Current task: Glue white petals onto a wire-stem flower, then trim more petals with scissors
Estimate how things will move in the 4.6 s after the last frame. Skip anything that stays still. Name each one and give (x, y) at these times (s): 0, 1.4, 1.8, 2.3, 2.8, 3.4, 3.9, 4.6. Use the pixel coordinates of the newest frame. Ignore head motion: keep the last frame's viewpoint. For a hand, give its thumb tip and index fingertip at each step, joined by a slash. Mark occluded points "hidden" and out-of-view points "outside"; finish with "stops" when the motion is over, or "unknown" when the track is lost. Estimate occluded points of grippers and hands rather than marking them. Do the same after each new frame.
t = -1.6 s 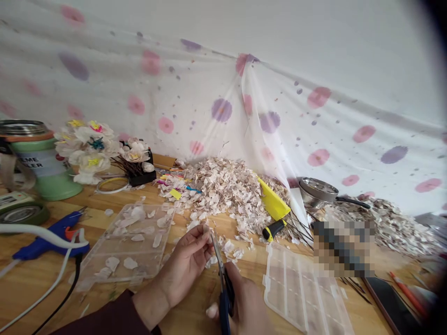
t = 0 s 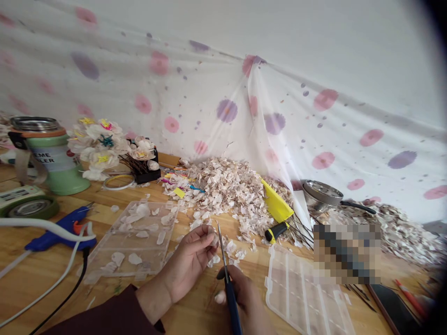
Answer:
blue-handled scissors: (228, 281) (229, 285) (237, 279) (251, 268) (260, 264) (258, 265) (258, 263) (261, 261)
small white petal: (214, 236) (212, 237) (214, 233) (230, 263) (235, 267) stops
left hand: (217, 236)/(213, 236) (219, 238)/(212, 233) (221, 241)/(214, 234) (230, 262)/(223, 260) (236, 267)/(231, 267) stops
right hand: (213, 291)/(217, 288) (221, 296)/(214, 282) (227, 277)/(223, 275) (229, 268)/(241, 253) (240, 260)/(247, 251) (235, 266)/(246, 251) (235, 268)/(244, 253) (239, 265)/(247, 252)

